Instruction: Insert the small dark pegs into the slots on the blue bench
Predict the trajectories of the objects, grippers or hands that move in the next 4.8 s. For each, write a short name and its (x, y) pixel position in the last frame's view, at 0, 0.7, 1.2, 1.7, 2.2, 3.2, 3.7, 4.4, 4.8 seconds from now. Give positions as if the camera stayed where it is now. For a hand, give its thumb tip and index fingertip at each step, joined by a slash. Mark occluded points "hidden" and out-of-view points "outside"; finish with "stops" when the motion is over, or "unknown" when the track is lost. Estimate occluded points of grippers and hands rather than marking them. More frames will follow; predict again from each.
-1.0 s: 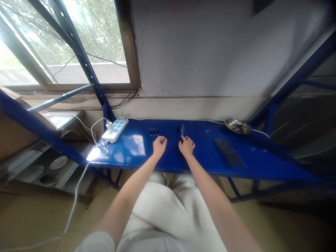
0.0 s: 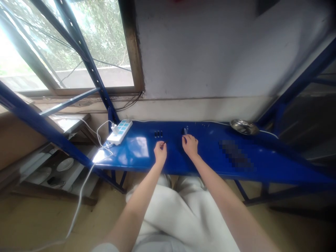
small silver bolt: (185, 132) (173, 139) (173, 140) (171, 143) hidden hidden hidden hidden hidden
left hand: (164, 144)/(165, 143) (164, 144)/(164, 143) (163, 144)/(164, 142) (169, 145)/(169, 143) (168, 144)/(168, 143) (167, 129)/(168, 130) (165, 130)/(166, 131) (165, 131)/(166, 131) (176, 129)/(178, 127)
right hand: (184, 138)/(182, 137) (178, 137)/(178, 139) (177, 138)/(178, 140) (176, 139)/(174, 138) (179, 143)/(175, 135) (187, 143)/(183, 139) stops

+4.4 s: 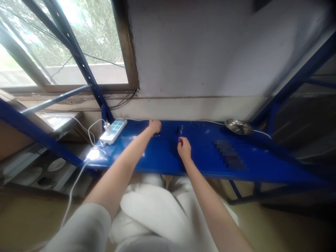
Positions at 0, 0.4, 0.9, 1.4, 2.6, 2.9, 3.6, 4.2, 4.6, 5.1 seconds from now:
small dark sleeve peg: hidden hidden (177, 130) (175, 132) (159, 142) (159, 141) (160, 142) (160, 140) (164, 142) (165, 143)
small silver bolt: hidden hidden hidden hidden (181, 130) (178, 131) (169, 138) (168, 139) (166, 142) hidden
left hand: (159, 130)/(160, 130) (170, 128)/(173, 126) (174, 136)/(179, 129) (175, 135)/(176, 135) (160, 141)/(161, 141) (160, 141)/(160, 140) (159, 141)/(160, 141) (160, 142)/(161, 136) (164, 142)/(165, 140) (163, 142)/(163, 141)
right hand: (181, 143)/(177, 139) (181, 142)/(178, 139) (182, 142)/(179, 139) (183, 142)/(180, 138) (176, 136)/(177, 134) (178, 136)/(178, 136) (174, 140)/(171, 140) (173, 141)/(170, 140) stops

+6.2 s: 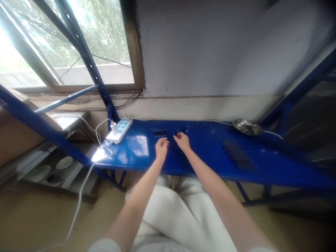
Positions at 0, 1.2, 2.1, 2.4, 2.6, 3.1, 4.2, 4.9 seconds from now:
small dark sleeve peg: (176, 133) (169, 132) stops
small dark sleeve peg: (184, 130) (184, 130) (181, 135) (178, 142) (176, 143) (170, 143) (176, 142) (177, 143)
left hand: (166, 142)/(167, 139) (165, 142)/(167, 141) (171, 143)/(171, 134) (175, 146)/(178, 138) (173, 145)/(176, 140) (169, 142)/(170, 140) (174, 145)/(177, 139) (175, 145)/(176, 142)
right hand: (175, 137)/(175, 137) (187, 134)/(189, 134) (178, 134)/(179, 136) (178, 141)/(177, 142) (177, 142)/(176, 143) (177, 141)/(177, 141) (179, 142)/(177, 139) (179, 143)/(177, 138)

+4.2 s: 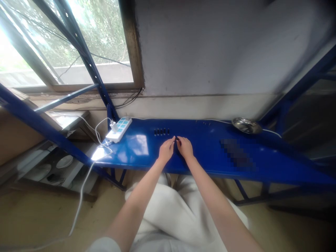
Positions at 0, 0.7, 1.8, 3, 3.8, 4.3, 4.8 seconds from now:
small dark sleeve peg: (175, 140) (176, 141) (173, 131) stops
left hand: (173, 144)/(176, 137) (174, 143)/(175, 141) (165, 138)/(166, 138) (166, 140)/(167, 143) stops
right hand: (178, 141)/(176, 137) (178, 142)/(176, 137) (173, 134)/(173, 133) (184, 140)/(183, 142) (184, 140)/(183, 143) (178, 139)/(178, 137) (172, 134)/(174, 133)

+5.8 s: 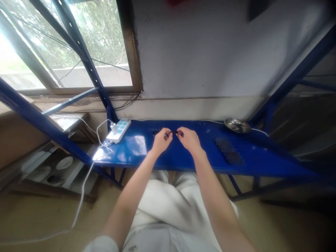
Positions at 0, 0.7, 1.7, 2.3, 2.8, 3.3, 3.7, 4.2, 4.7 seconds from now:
small dark sleeve peg: (174, 133) (177, 130) (175, 133) (173, 134) (171, 138) (169, 137) (170, 134) (174, 132) (183, 127)
small silver bolt: hidden hidden hidden (177, 132) (176, 130) (169, 131) (171, 131) hidden hidden
left hand: (172, 135)/(172, 133) (172, 132)/(172, 129) (170, 132)/(171, 136) (169, 130)/(170, 140) (172, 136)/(170, 137) (168, 133)/(167, 132) (169, 135)/(170, 134) (166, 135)/(166, 134) (162, 144)/(162, 143)
right hand: (178, 134)/(176, 134) (182, 125)/(180, 127) (181, 129)/(179, 131) (181, 130)/(178, 131) (183, 129)/(181, 129) (171, 136)/(171, 137) (169, 138)/(170, 139) (172, 135)/(174, 136) (182, 128)/(184, 129)

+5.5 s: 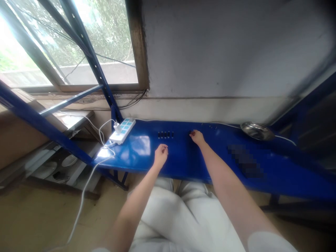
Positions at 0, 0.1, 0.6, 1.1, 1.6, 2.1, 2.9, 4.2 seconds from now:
small dark sleeve peg: (173, 134) (173, 134) (173, 134) (173, 134) (172, 134) (172, 135) (184, 136) (178, 140)
small silver bolt: (172, 137) (172, 137) (172, 137) (172, 137) hidden hidden (181, 134) (175, 136)
left hand: (166, 149)/(168, 148) (166, 149)/(168, 148) (166, 149)/(167, 148) (166, 149)/(167, 148) (166, 150)/(167, 148) (166, 150)/(167, 148) (172, 137)/(171, 129) (175, 139)/(174, 139)
right hand: (191, 135)/(190, 134) (192, 135)/(191, 134) (192, 138)/(194, 134) (173, 139)/(175, 134) (172, 138)/(172, 136) (173, 137)/(171, 137) (182, 139)/(179, 133) (182, 139)/(179, 136)

